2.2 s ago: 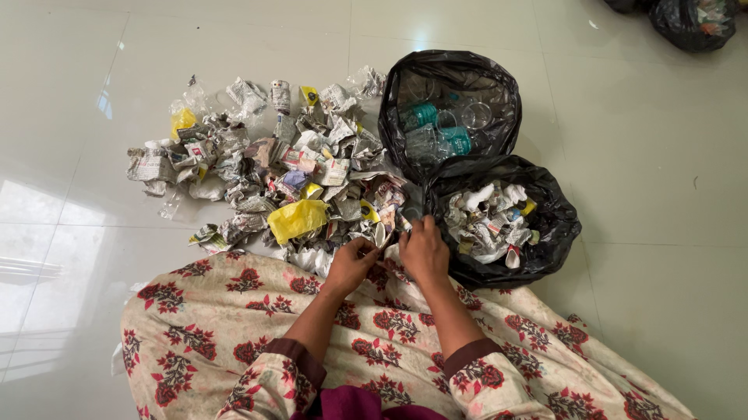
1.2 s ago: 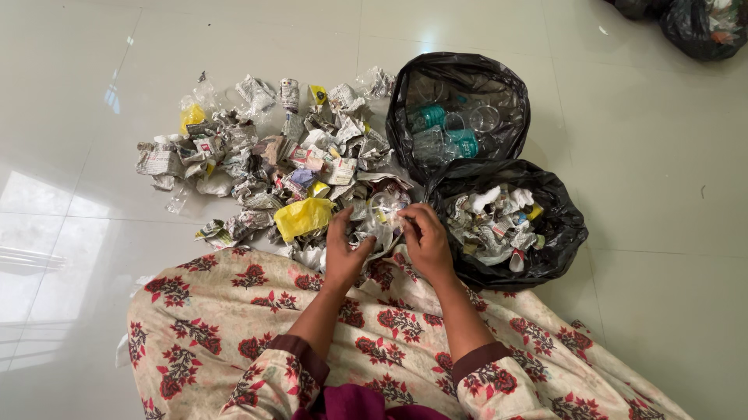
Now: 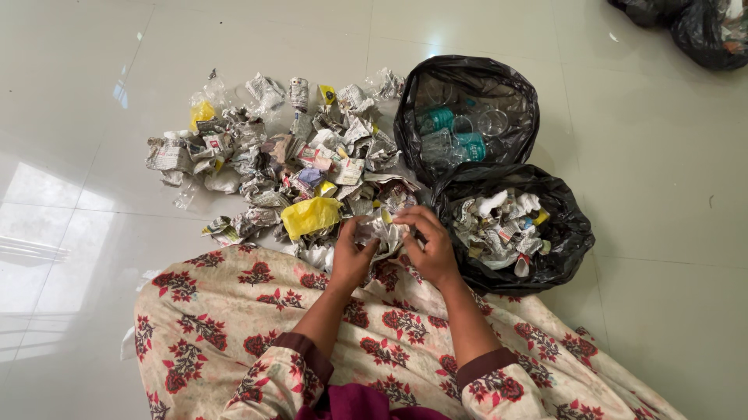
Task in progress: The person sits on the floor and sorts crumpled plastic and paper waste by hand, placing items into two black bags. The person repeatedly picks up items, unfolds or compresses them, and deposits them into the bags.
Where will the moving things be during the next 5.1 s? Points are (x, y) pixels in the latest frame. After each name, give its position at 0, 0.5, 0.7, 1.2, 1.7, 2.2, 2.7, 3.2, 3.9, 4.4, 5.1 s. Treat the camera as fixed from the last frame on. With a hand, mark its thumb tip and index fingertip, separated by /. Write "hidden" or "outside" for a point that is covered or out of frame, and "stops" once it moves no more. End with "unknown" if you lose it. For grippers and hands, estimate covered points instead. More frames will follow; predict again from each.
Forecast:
clear plastic cup: (380, 231) (374, 235) (372, 238) (373, 234) (373, 232) (376, 233) (382, 231) (380, 233) (377, 233) (385, 230) (395, 232)
left hand: (378, 240)/(369, 218) (357, 222)/(360, 208) (370, 228)/(365, 211) (382, 238)/(369, 214) (381, 237)/(370, 218) (379, 238)/(370, 219) (383, 241)/(373, 216) (378, 234)/(371, 220) (361, 223)/(363, 212) (362, 226)/(359, 208) (378, 238)/(385, 215)
right hand: (406, 234)/(397, 225) (392, 245)/(374, 234) (388, 253)/(380, 248) (384, 259)/(380, 250) (391, 252)/(378, 221) (394, 256)/(388, 256) (390, 258)/(387, 257) (391, 260)/(379, 248) (387, 256)/(375, 246) (378, 250)/(410, 196) (386, 252)/(418, 191)

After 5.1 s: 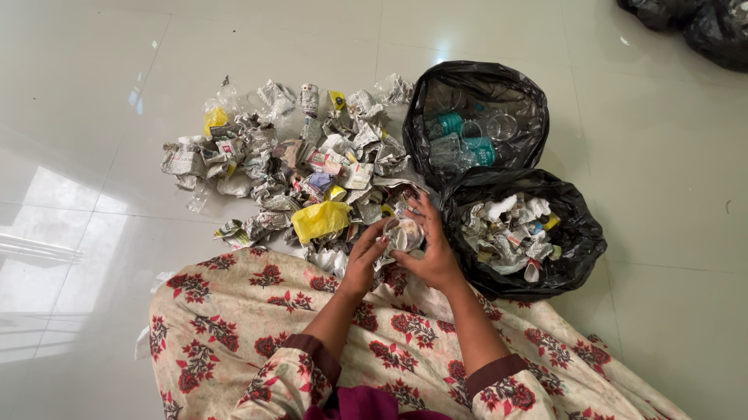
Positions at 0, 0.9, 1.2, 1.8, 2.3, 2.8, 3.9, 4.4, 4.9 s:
left hand: (383, 241)/(391, 218) (392, 242)/(395, 232) (387, 236)/(389, 235) (387, 235)/(386, 222) (380, 233)/(382, 229) (391, 239)/(390, 221) (390, 242)/(389, 230) stops
right hand: (392, 254)/(423, 193) (399, 243)/(435, 189) (405, 237)/(412, 205) (409, 234)/(410, 224) (413, 231)/(417, 229) (422, 228)/(425, 224) (401, 242)/(398, 237) (393, 248)/(392, 244) (410, 236)/(408, 218)

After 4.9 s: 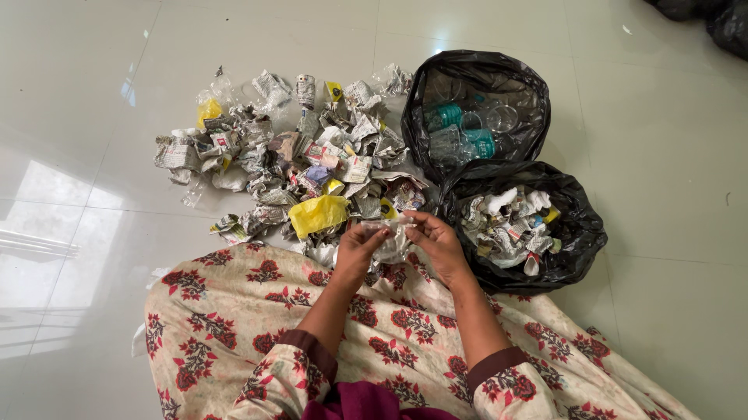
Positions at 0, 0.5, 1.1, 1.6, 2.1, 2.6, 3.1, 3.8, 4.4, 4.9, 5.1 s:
clear plastic cup: (394, 236) (397, 236) (389, 239) (437, 176) (478, 117) (451, 116) stops
yellow plastic bag: (318, 213) (318, 213) (318, 213) (318, 213) (318, 213) (318, 213) (318, 213) (326, 216) (355, 227) (377, 238) (393, 244)
left hand: (384, 234)/(388, 230) (389, 236)/(389, 226) (375, 227)/(374, 223) (383, 233)/(384, 223) (396, 250)/(393, 243) (400, 255)/(397, 248) (394, 252)/(389, 256) (317, 236)/(312, 203) (336, 216)/(344, 216) (343, 216)/(352, 217) (360, 222)/(368, 224)
right hand: (409, 232)/(406, 214) (413, 229)/(413, 223) (411, 236)/(408, 225) (458, 190)/(457, 181) (487, 132)/(502, 114) (472, 179)/(472, 171) (394, 261)/(394, 243) (394, 267)/(392, 258) (392, 250)/(393, 243) (435, 252)/(433, 244) (418, 259)/(413, 251)

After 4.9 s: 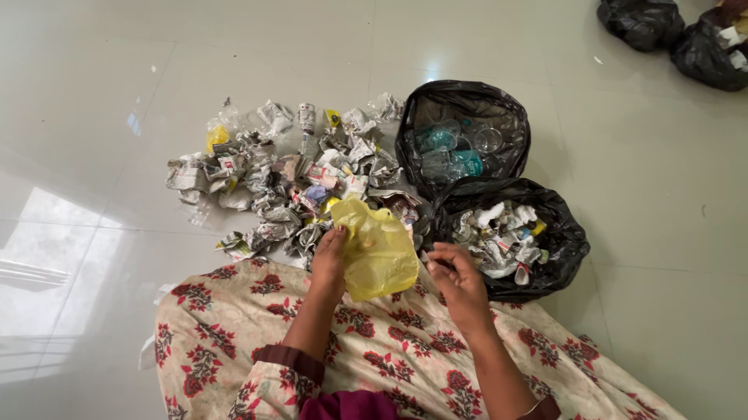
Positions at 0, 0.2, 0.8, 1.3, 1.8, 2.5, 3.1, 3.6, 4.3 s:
yellow plastic bag: (375, 250) (390, 255) (408, 252) (413, 257) (411, 251) (404, 257) (397, 253) (390, 258) (389, 260)
left hand: (343, 229)/(351, 230) (360, 235)/(367, 237) (385, 261)/(376, 235) (384, 255)/(378, 226) (368, 254)/(370, 229) (374, 246)/(374, 230) (367, 238)/(366, 237) (362, 233)/(361, 233) (358, 231)/(357, 232)
right hand: (431, 264)/(429, 256) (415, 270)/(410, 263) (427, 257)/(426, 246) (435, 253)/(439, 237) (438, 252)/(442, 231) (434, 255)/(434, 240) (425, 259)/(428, 238) (425, 256)/(427, 256) (406, 265)/(408, 251)

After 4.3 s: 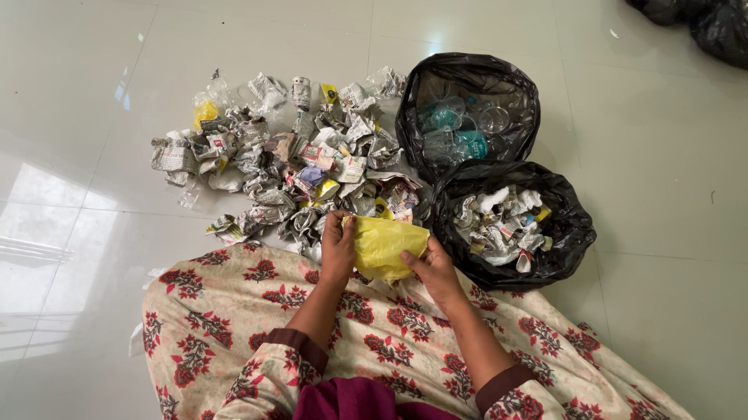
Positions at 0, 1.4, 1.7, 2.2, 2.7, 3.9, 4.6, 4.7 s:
yellow plastic bag: (387, 247) (398, 237) (397, 242) (396, 243) (397, 244) (385, 251) (390, 247) (390, 248)
left hand: (354, 218)/(354, 218) (373, 242)/(375, 231) (375, 232)/(374, 224) (376, 234)/(374, 227) (376, 233)/(374, 227) (384, 237)/(384, 242) (384, 239)/(381, 234) (384, 240)/(382, 235)
right hand: (404, 252)/(407, 238) (419, 247)/(420, 239) (422, 243)/(426, 243) (425, 242)/(428, 237) (426, 240)/(428, 233) (393, 268)/(393, 249) (402, 248)/(412, 223) (401, 250)/(409, 227)

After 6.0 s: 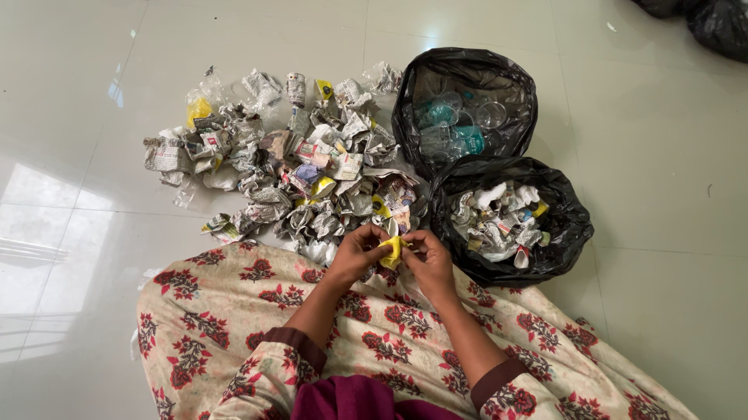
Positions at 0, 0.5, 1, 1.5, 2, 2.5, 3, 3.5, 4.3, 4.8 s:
yellow plastic bag: (392, 251) (392, 245) (401, 244) (427, 210) (475, 117) (473, 98) (473, 98) (473, 98) (467, 99) (478, 96)
left hand: (390, 246)/(388, 241) (385, 246)/(382, 240) (392, 249)/(393, 237) (391, 246)/(390, 241) (387, 255)/(382, 252) (385, 255)/(380, 254) (382, 253)/(379, 251) (418, 310)/(426, 284) (414, 311)/(424, 286) (401, 309)/(405, 265)
right hand: (402, 250)/(403, 239) (388, 256)/(388, 238) (406, 248)/(400, 244) (427, 215)/(428, 204) (473, 146)/(468, 128) (434, 198)/(429, 188) (416, 206)/(410, 202) (469, 128)/(475, 121) (459, 115)/(469, 115) (423, 172)/(442, 185)

